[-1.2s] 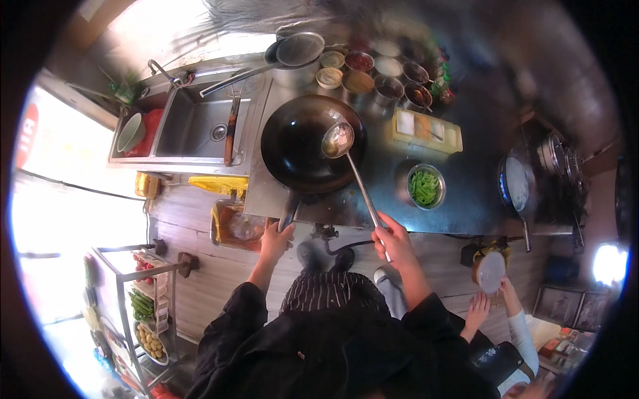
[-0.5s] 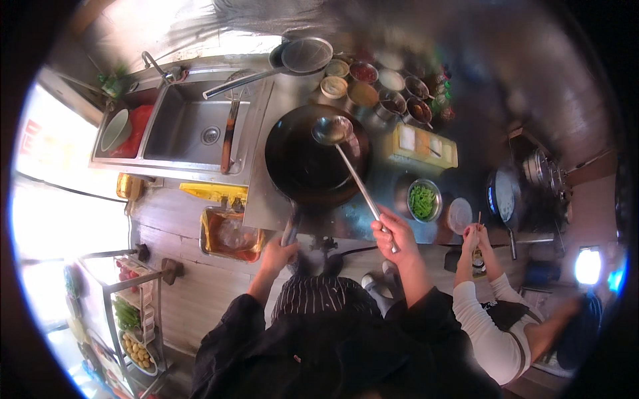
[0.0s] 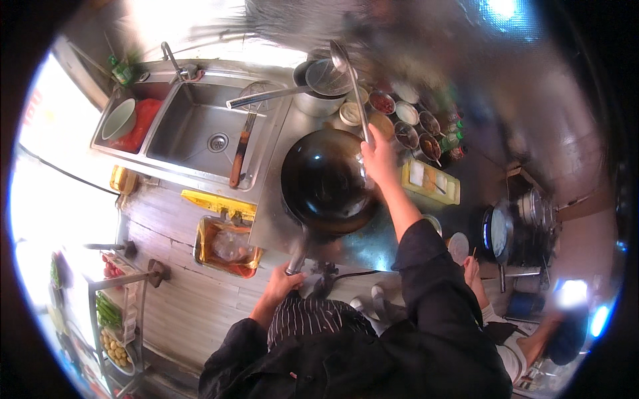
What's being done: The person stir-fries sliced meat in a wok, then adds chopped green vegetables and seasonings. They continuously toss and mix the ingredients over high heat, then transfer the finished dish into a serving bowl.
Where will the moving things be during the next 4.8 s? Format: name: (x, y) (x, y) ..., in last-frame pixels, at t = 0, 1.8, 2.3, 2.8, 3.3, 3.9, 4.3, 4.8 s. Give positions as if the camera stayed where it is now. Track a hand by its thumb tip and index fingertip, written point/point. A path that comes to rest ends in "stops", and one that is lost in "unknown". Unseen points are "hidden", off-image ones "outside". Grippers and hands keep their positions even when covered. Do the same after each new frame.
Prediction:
long steel ladle: (355, 92) (356, 228) (353, 240) (358, 241) (355, 227) (325, 246) (331, 248) (345, 226)
cleaver: hidden hidden hidden (84, 349) (82, 346) (84, 339) (117, 296) (284, 231)
sliced raw meat: hidden hidden hidden (79, 350) (78, 345) (77, 334) (112, 282) (298, 212)
left hand: (306, 274)/(302, 270) (274, 273)/(276, 276) (229, 371)/(231, 372) (161, 355)/(162, 354) (100, 348)/(101, 354) (101, 345)/(99, 342) (135, 329)/(133, 323) (257, 256)/(254, 249)
right hand: (363, 141)/(372, 121) (348, 289)/(361, 271) (357, 292)/(360, 274) (357, 276)/(365, 261) (360, 255)/(360, 254) (323, 280)/(322, 289) (326, 290)/(325, 294) (358, 291)/(358, 292)

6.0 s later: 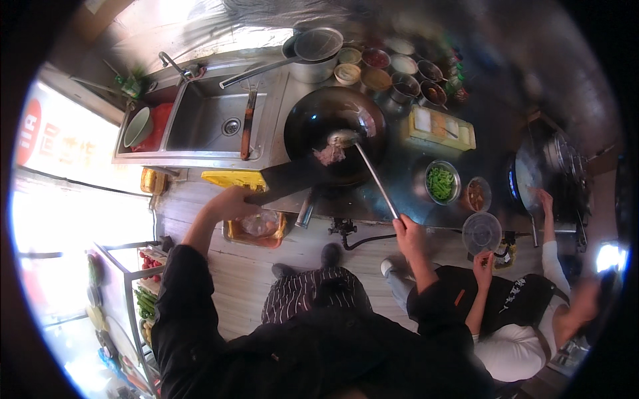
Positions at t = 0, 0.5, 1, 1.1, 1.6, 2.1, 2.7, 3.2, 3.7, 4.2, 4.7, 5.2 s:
long steel ladle: (368, 166) (347, 174) (359, 157) (360, 156) (356, 160) (355, 179) (388, 173) (370, 186) (358, 206) (365, 177) (347, 165) (342, 167)
cleaver: (292, 178) (232, 228) (212, 269) (213, 268) (224, 276) (225, 290) (164, 333) (125, 345) hidden hidden hidden hidden
sliced raw meat: (329, 154) (331, 143) (335, 142) (335, 142) (334, 145) (334, 135) (334, 142) (334, 142) (334, 142) (335, 144) (333, 144) (332, 150)
left hand: (257, 209)/(256, 201) (223, 273)/(220, 275) (223, 302)/(222, 307) (224, 302)/(224, 306) (235, 306)/(234, 311) (238, 315)/(237, 320) (193, 336)/(199, 341) (135, 341)/(140, 343) (142, 332)/(143, 333) (225, 318)/(226, 315) (245, 289)/(246, 287) (288, 249)/(288, 250)
right hand: (393, 221)/(396, 219) (386, 218)/(390, 224) (392, 212)/(396, 214) (391, 211)/(396, 212) (386, 213)/(391, 212) (385, 224)/(391, 226) (400, 217)/(396, 219) (372, 210)/(369, 215) (357, 241)/(359, 241) (383, 232)/(388, 233) (367, 215)/(371, 218) (372, 218)/(376, 224)

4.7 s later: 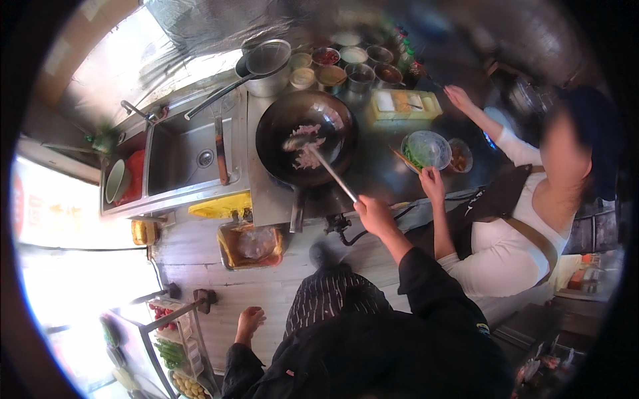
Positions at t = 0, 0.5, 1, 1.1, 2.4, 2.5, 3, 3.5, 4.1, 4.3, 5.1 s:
long steel ladle: (323, 163) (319, 166) (329, 168) (329, 168) (328, 160) (338, 149) (329, 154) (331, 164) (293, 161) (287, 157) (301, 167)
left hand: (260, 312)/(261, 309) (290, 262)/(291, 262) (317, 246)/(315, 245) (318, 243)/(315, 242) (298, 265)/(300, 269) (291, 279)/(289, 281) (280, 286)/(279, 287) (274, 285)/(275, 286) (304, 213)/(310, 214) (293, 213)/(296, 218) (303, 235)/(295, 232)
right hand: (357, 204)/(361, 206) (362, 206)/(367, 210) (373, 208)/(376, 212) (374, 207)/(377, 212) (367, 201)/(371, 211) (371, 199)/(375, 209) (362, 201)/(366, 212) (367, 208)/(369, 219) (321, 204)/(321, 199) (328, 206)/(328, 202) (346, 62)/(346, 66)

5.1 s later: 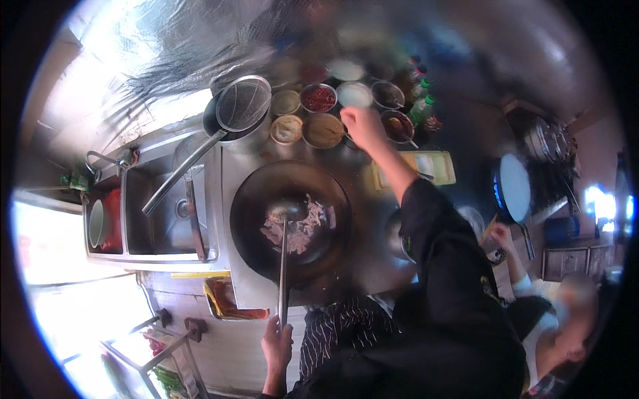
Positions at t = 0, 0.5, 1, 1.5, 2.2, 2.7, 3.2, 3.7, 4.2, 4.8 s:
long steel ladle: (285, 247) (285, 255) (259, 256) (250, 291) (311, 326) (412, 374) (443, 395) outside outside outside
left hand: (288, 327)/(280, 319) (295, 333)/(285, 328) (298, 336)/(296, 335) (295, 361)/(293, 361) (310, 378)/(309, 376) outside outside outside outside outside
right hand: (344, 116)/(344, 120) (316, 101)/(316, 101) (309, 101)/(307, 102) (294, 188)/(290, 188) (380, 367)/(378, 368) (411, 396)/(408, 395) outside outside outside outside

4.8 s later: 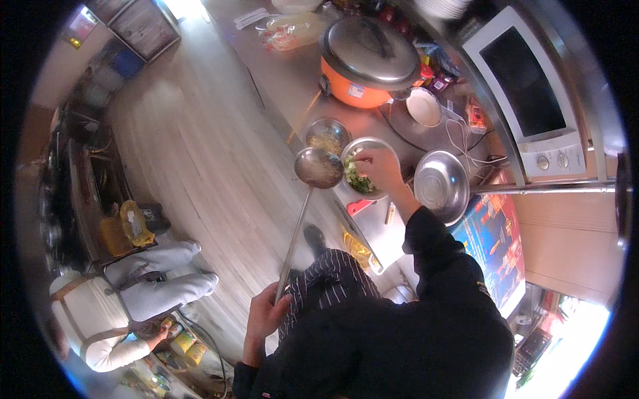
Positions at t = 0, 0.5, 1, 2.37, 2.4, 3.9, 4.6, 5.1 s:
long steel ladle: (303, 211) (294, 223) (295, 217) (254, 372) (253, 377) outside stops
pinch of chopped scallions: (357, 163) (310, 184) (310, 178) (225, 354) (224, 361) hidden outside outside
pinch of chopped garlic: hidden (322, 145) (321, 144) (226, 361) (225, 367) hidden hidden hidden
left hand: (289, 298)/(286, 288) (290, 306)/(286, 296) (292, 298)/(287, 289) (294, 389)/(293, 383) (294, 393)/(293, 387) outside stops
right hand: (359, 166)/(356, 162) (325, 147)/(326, 141) (325, 145)/(324, 140) (241, 341)/(234, 339) (240, 351)/(235, 349) outside (148, 368)/(147, 366) (149, 372)/(150, 371)

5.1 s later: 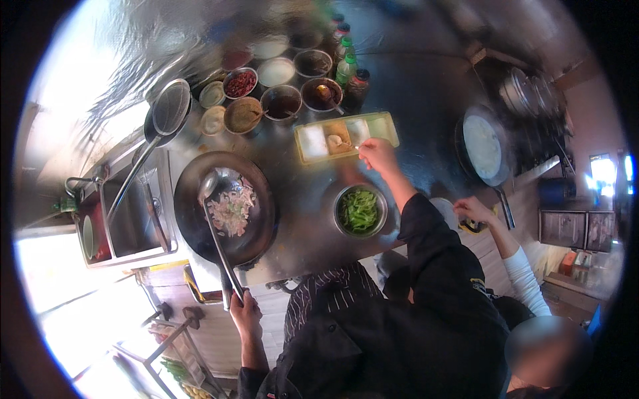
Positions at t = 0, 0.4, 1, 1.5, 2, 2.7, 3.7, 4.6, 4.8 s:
long steel ladle: (214, 229) (213, 237) (202, 264) (204, 250) (208, 242) (211, 252) (207, 245) (234, 233) (256, 227)
small seasoning spoon: (346, 144) (310, 161) (221, 205) (284, 154) (338, 149) stops
dark sauce bottle with red cap: (356, 90) (356, 90) (356, 90) (356, 90) (358, 85) (285, 229) (300, 165) (354, 85) (354, 85)
left hand: (247, 291)/(249, 295) (245, 299)/(249, 306) (245, 325)/(249, 325) (243, 314)/(247, 317) (242, 308)/(246, 308) (250, 313)/(254, 312) (243, 313)/(246, 314) (273, 299)/(272, 290) (254, 299)/(246, 287)
right hand: (359, 148)/(359, 151) (336, 161)/(336, 165) (251, 188)/(253, 191) (310, 159)/(310, 161) (360, 101)/(370, 88) (282, 208)/(286, 202) (308, 179)/(304, 145) (296, 253)/(294, 231) (298, 274)/(297, 254)

